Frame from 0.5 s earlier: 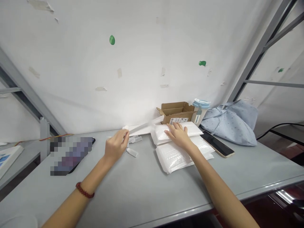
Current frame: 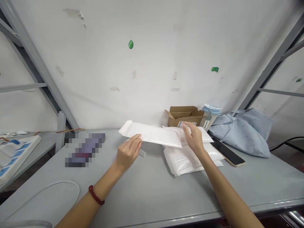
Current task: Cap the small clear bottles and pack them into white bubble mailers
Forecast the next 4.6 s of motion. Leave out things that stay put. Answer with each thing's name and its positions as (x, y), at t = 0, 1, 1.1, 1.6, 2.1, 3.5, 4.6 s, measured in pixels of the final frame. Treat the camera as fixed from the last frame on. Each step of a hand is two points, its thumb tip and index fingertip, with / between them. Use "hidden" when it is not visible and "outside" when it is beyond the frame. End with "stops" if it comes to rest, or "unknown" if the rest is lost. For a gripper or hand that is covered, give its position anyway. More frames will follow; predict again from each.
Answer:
white bubble mailer: (152, 134) (155, 145) (159, 145) (166, 149) (166, 146) (168, 142) (169, 142)
small clear bottle: (142, 153) hidden hidden hidden hidden (142, 142) hidden
small clear bottle: (129, 143) (129, 143) (129, 143) (129, 143) (129, 143) hidden (136, 141)
left hand: (140, 142)/(143, 141) (135, 142)/(133, 146) (138, 143)/(136, 146) (149, 145)/(148, 147) (151, 147)/(147, 154) (140, 139)/(141, 140) (133, 147)/(137, 143)
right hand: (183, 126)/(179, 124) (163, 154)/(157, 137) (162, 154)/(157, 137) (158, 158)/(154, 136) (159, 151)/(154, 137) (165, 146)/(161, 136) (164, 145)/(160, 136)

